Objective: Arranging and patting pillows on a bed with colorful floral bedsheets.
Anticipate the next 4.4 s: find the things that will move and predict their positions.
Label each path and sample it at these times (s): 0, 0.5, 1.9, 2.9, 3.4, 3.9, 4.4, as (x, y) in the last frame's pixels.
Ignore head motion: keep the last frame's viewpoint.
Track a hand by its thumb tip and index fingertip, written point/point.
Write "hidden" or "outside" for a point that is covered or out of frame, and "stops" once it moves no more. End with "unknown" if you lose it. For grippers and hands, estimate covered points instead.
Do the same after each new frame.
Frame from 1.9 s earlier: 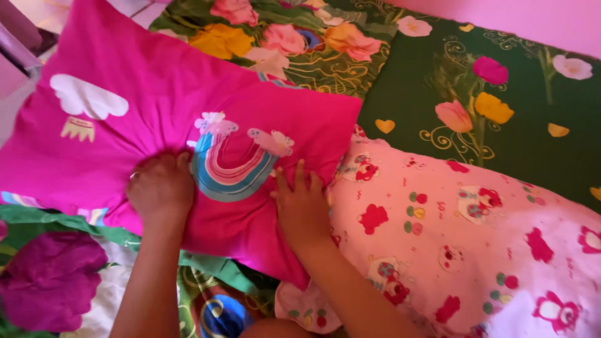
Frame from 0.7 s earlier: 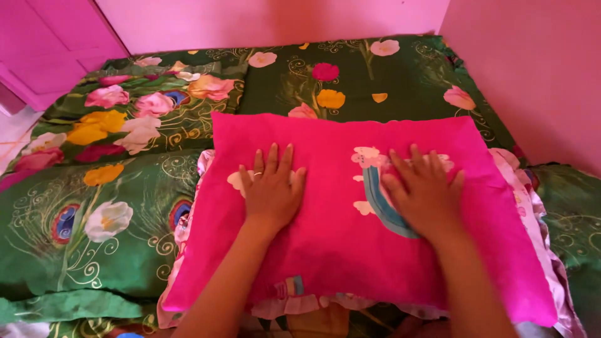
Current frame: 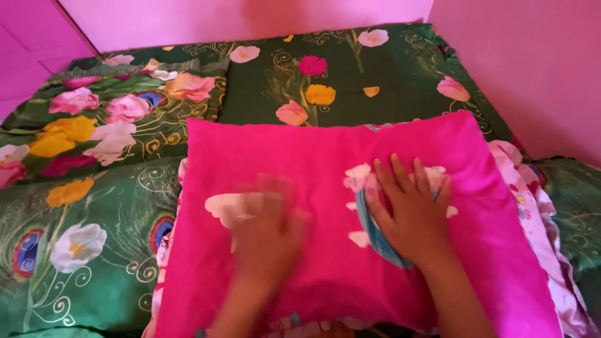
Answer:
magenta pillow with rainbow print: (343, 221) (343, 221) (343, 221) (343, 221) (343, 221) (350, 216) (353, 212)
left hand: (304, 217)/(284, 184) (286, 202)/(259, 172) (302, 209)/(274, 177) (356, 240)/(337, 195) (305, 208)/(264, 173) (293, 190)/(287, 192) (302, 201)/(281, 169)
right hand: (371, 198)/(380, 162) (404, 184)/(414, 154) (383, 193)/(386, 162) (386, 204)/(393, 170) (374, 219)/(415, 173) (427, 198)/(425, 188) (424, 187)/(435, 162)

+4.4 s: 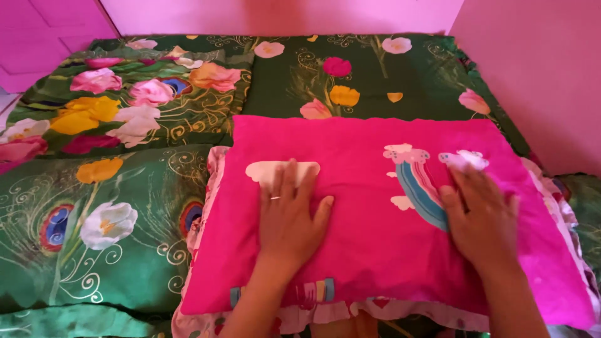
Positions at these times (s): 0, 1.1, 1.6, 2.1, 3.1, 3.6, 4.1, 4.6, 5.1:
green floral pillow: (70, 230) (70, 230) (70, 230) (70, 230) (70, 230) (70, 230) (70, 230) (46, 240) outside
left hand: (327, 198)/(307, 166) (344, 214)/(326, 179) (373, 232)/(361, 191) (372, 230)/(362, 191) (325, 201)/(299, 168) (269, 192)/(244, 164) (64, 246)/outside (16, 245)/(22, 256) outside
right hand: (445, 193)/(455, 169) (403, 221)/(404, 191) (387, 220)/(387, 186) (382, 224)/(381, 189) (421, 208)/(434, 178) (351, 211)/(363, 172) (111, 298)/(128, 227) (109, 256)/(103, 233) (102, 169)/(74, 122)

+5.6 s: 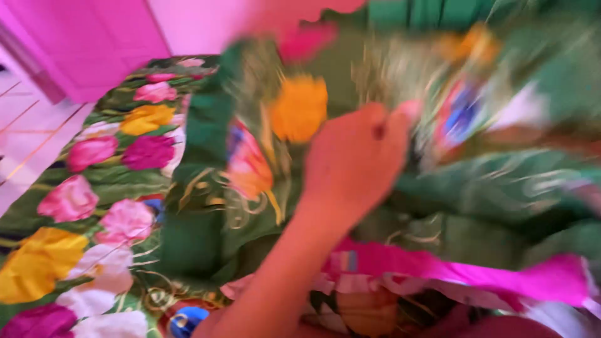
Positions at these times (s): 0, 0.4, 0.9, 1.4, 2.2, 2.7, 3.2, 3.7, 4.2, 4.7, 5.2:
green floral pillow: (423, 141) (417, 163) (405, 182) (402, 188) (443, 191) (443, 191) (428, 198) (420, 187) (280, 138) (106, 216) (107, 212)
left hand: (406, 109)/(385, 129) (404, 165)/(382, 130) (425, 155)/(410, 113) (266, 172)/(258, 153) (321, 167)/(305, 134) (360, 227)/(343, 181) (346, 196)/(293, 157) (326, 177)/(308, 165) (81, 84)/(103, 119) (129, 195)/(109, 184) (213, 220)/(181, 191)
right hand: (540, 185)/(536, 149) (451, 174)/(465, 132) (440, 246)/(453, 201) (441, 262)/(457, 208) (463, 258)/(487, 202) outside (511, 250)/(557, 191) (541, 228)/(561, 201) (473, 162)/(457, 179) (214, 229)/(208, 216) (197, 242)/(203, 210)

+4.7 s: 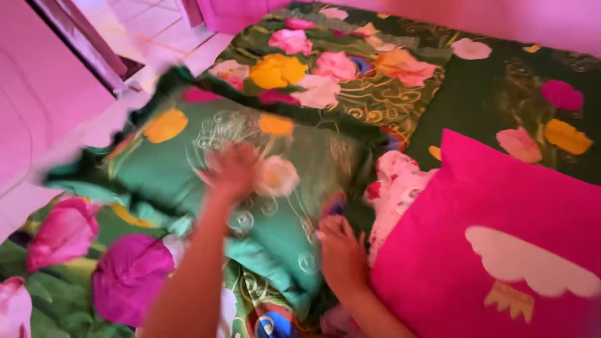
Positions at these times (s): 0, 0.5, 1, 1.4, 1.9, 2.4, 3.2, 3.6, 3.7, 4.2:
magenta pillow with rainbow print: (516, 253) (516, 253) (516, 253) (516, 253) (516, 253) (516, 253) (497, 285) (529, 289) (523, 260) (263, 151)
green floral pillow: (230, 174) (231, 169) (245, 171) (257, 243) stops
left hand: (250, 156)/(236, 137) (321, 218)/(300, 174) (326, 173)/(317, 160) (359, 256)/(356, 217) (451, 257)/(445, 226) (550, 270)/(537, 225) (537, 319)/(517, 271) outside/(583, 253) (587, 230)/(579, 220) (268, 118)/(248, 107)
right hand: (325, 234)/(323, 217) (304, 240)/(319, 207) (521, 302)/(565, 259) (556, 325)/(599, 276) outside outside outside outside outside (394, 223)/(414, 196)

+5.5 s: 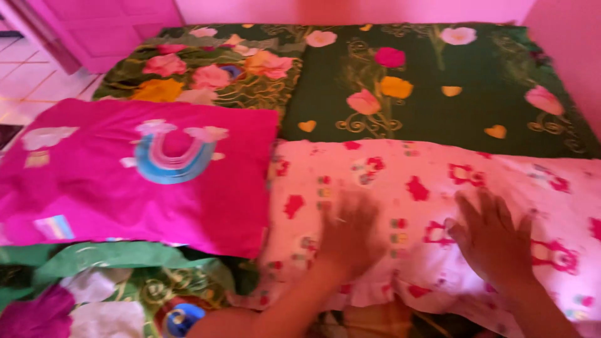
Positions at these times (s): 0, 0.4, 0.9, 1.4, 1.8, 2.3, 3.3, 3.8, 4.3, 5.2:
left hand: (377, 242)/(369, 202) (357, 211)/(341, 184) (335, 189)/(319, 168) (364, 206)/(358, 181) (374, 212)/(367, 184) (334, 195)/(321, 175) (389, 224)/(388, 195) (375, 210)/(370, 189) (338, 193)/(322, 177) (334, 192)/(316, 171)
right hand: (447, 227)/(457, 195) (432, 219)/(444, 194) (465, 202)/(482, 182) (415, 221)/(425, 193) (446, 213)/(460, 187) (477, 208)/(492, 191) (416, 226)/(420, 196) (467, 209)/(483, 187) (450, 212)/(467, 188) (484, 208)/(502, 190)

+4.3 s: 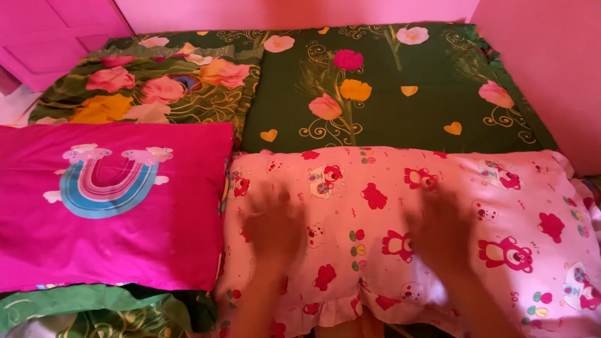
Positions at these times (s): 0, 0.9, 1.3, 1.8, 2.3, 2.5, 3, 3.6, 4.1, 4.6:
light pink bear-print pillow: (406, 239) (406, 239) (406, 239) (406, 239) (406, 239) (406, 239) (406, 239) (410, 227) (418, 226) (411, 230)
left hand: (296, 204)/(278, 188) (289, 204)/(271, 183) (327, 218)/(314, 196) (290, 199)/(273, 183) (288, 199)/(269, 180) (324, 216)/(308, 190) (312, 218)/(282, 182) (306, 209)/(306, 185) (322, 213)/(318, 199) (299, 206)/(267, 187)
right hand: (406, 214)/(420, 188) (438, 207)/(453, 188) (391, 223)/(402, 195) (425, 203)/(442, 185) (430, 206)/(445, 186) (399, 215)/(409, 190) (438, 243)/(465, 201) (509, 214)/(501, 196) (474, 212)/(470, 197) (463, 220)/(504, 194)

